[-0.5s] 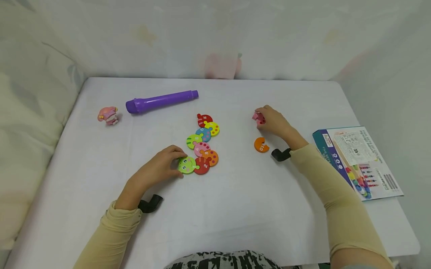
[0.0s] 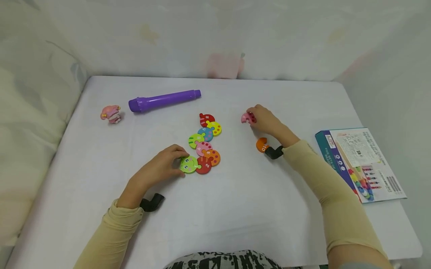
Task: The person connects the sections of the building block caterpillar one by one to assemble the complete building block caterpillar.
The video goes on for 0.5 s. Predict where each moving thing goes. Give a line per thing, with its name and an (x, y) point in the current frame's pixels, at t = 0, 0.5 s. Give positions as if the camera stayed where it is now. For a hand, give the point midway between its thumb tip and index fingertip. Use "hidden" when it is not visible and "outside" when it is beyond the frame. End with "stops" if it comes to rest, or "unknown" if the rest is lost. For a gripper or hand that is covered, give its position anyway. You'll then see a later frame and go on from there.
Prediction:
pink spotted caterpillar piece: (248, 117) (232, 106)
right hand: (244, 118) (228, 105)

